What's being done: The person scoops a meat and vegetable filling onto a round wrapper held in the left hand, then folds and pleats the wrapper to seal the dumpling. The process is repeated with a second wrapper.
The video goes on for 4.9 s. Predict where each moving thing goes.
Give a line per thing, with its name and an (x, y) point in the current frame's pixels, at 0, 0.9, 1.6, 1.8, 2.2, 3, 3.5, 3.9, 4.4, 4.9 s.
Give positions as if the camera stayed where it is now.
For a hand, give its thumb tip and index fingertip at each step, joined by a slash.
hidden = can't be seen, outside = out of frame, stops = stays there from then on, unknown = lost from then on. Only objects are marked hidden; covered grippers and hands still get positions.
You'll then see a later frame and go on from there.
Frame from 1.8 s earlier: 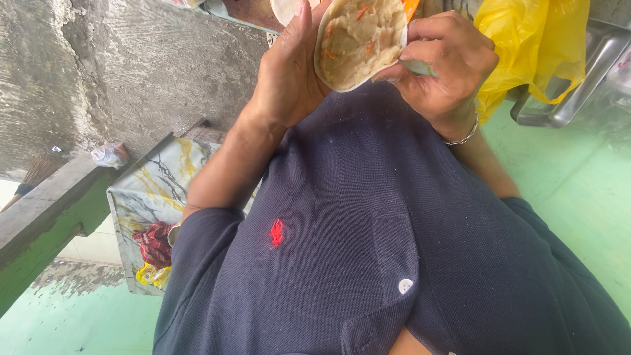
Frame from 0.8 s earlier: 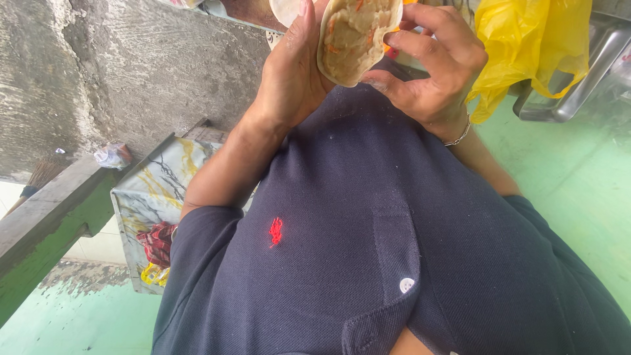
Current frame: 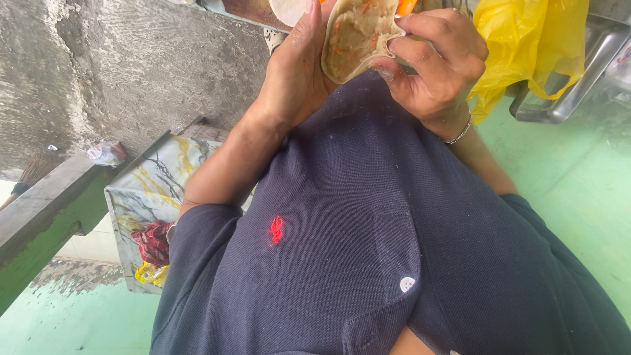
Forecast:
dumpling wrapper with filling: (358, 35) (361, 37) (365, 39) (367, 41) (367, 41) (358, 40) (365, 28) (362, 25) outside (350, 7)
left hand: (305, 4)/(367, 4) (307, 12)/(371, 4) (311, 9)/(374, 4) (313, 9)/(375, 4) (314, 12)/(375, 4) (309, 14)/(366, 6) (344, 6)/(368, 17) outside/(357, 10) outside outside
right hand: (368, 59)/(394, 41) (377, 49)/(399, 43) (380, 51)/(403, 48) (380, 52)/(407, 54) (379, 53)/(412, 59) (399, 71)/(422, 20) outside/(362, 7) outside/(357, 3) outside (370, 46)/outside

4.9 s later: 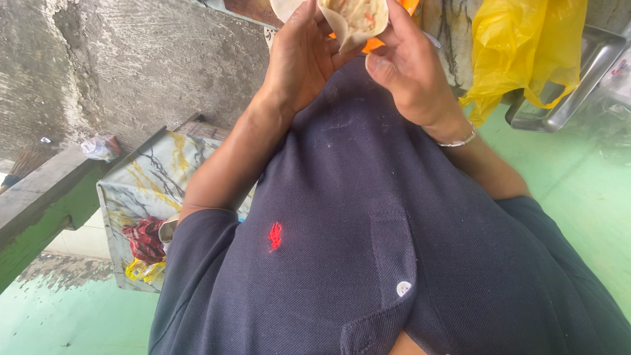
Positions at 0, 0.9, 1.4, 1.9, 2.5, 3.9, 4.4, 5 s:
dumpling wrapper with filling: (353, 18) (363, 60) (357, 67) (353, 72) (353, 70) (346, 36) (349, 31) (354, 31)
left hand: outside (322, 18)/(369, 22) (323, 17)/(369, 38) (322, 18)/(370, 42) (326, 20)/(370, 50) (306, 15)/(354, 11) (307, 16)/(349, 5) (305, 37)/(347, 6)
right hand: (372, 58)/outside (381, 98)/(396, 57) (374, 110)/(390, 67) (365, 105)/(386, 74) (374, 83)/(388, 78) (366, 76)/(387, 53) (380, 66)/(382, 44) (380, 51)/(384, 43)

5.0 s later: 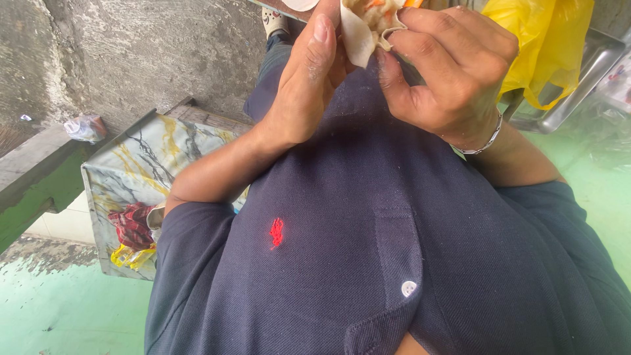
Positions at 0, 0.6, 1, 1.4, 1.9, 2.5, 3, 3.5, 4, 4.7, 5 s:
dumpling wrapper with filling: (370, 26) (369, 28) (373, 31) (374, 33) (353, 20) (357, 20) (400, 51) (404, 63) (386, 35) (373, 6) (367, 11)
left hand: (318, 29)/outside (312, 40)/outside (320, 51)/outside (320, 51)/outside (306, 63)/outside (313, 54)/outside (357, 17)/(408, 17) (373, 31)/(416, 27) (390, 5)/(394, 36) outside outside
right hand: (395, 48)/(400, 41) (401, 46)/(407, 40) (407, 45)/(408, 42) (398, 54)/(420, 46) (360, 58)/(385, 37) (368, 64)/(395, 49) (452, 61)/(465, 52) (440, 77)/(470, 52) outside/(375, 23) outside (403, 39)/(396, 2)

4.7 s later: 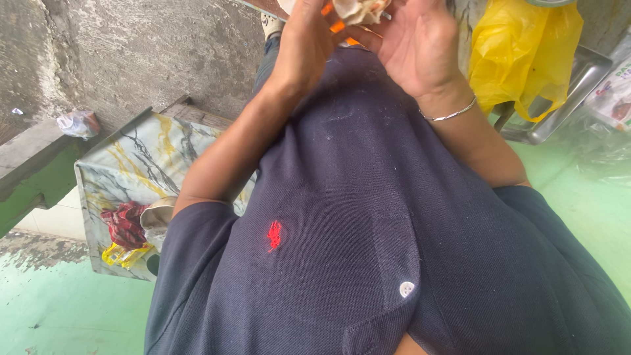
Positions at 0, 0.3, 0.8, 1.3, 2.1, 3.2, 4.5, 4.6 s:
dumpling wrapper with filling: (361, 10) (354, 14) (363, 39) (363, 51) (363, 51) (365, 54) (364, 40) (361, 54)
left hand: outside outside outside/(380, 5) outside/(385, 13) (333, 3)/(384, 20) (340, 0)/(398, 14) outside/(387, 7) (345, 1)/(403, 19)
right hand: outside (387, 43)/(382, 7) (402, 70)/(412, 36) (393, 81)/(404, 52) (401, 70)/(401, 56) (408, 60)/(421, 47) (392, 73)/(419, 35) (414, 77)/(425, 43)

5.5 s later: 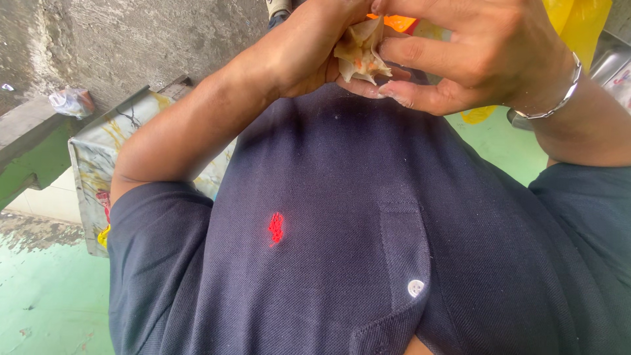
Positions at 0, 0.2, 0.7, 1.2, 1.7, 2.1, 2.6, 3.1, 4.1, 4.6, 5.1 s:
dumpling wrapper with filling: (361, 53) (360, 53) (358, 53) (363, 33) (368, 34) (373, 33) outside (421, 7) (440, 24) outside outside
left hand: outside/(405, 30) outside/(408, 26) outside/(412, 21) outside outside outside outside outside outside outside outside
right hand: (394, 70)/(397, 50) (398, 63)/(395, 51) (404, 47)/(394, 47) (402, 58)/(400, 29) (404, 56)/(402, 26) (415, 58)/(418, 1) (402, 33)/outside (452, 42)/(477, 1) (482, 65)/(473, 16) (430, 16)/outside (451, 3)/outside

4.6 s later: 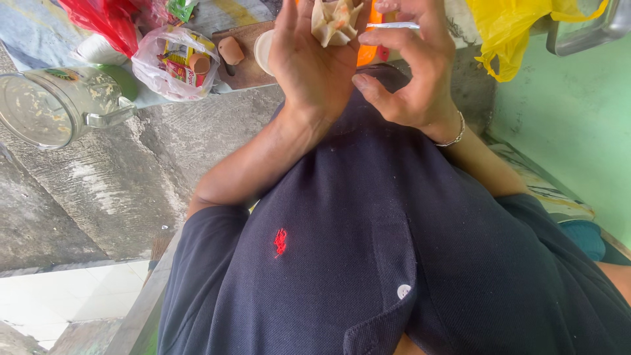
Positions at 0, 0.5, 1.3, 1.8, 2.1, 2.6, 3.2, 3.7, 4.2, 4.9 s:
dumpling wrapper with filling: (336, 20) (336, 28) (360, 86) (368, 89) (373, 91) (376, 97) (374, 83) (358, 65) (355, 86) (324, 62)
left hand: (285, 1)/outside outside (347, 25)/(396, 36) (367, 35)/(409, 40) (368, 36)/(408, 49) (368, 35)/(410, 48) (368, 37)/(405, 47) (347, 39)/(367, 51) (349, 45)/(384, 50) (321, 32)/(347, 40)
right hand: (359, 76)/(370, 37) (368, 60)/(394, 7) (389, 87)/(384, 82) (394, 87)/(396, 83) (404, 75)/(396, 66) (389, 82)/(392, 76) (408, 68)/(396, 58) (391, 60)/(385, 58) (405, 71)/(388, 74) unknown

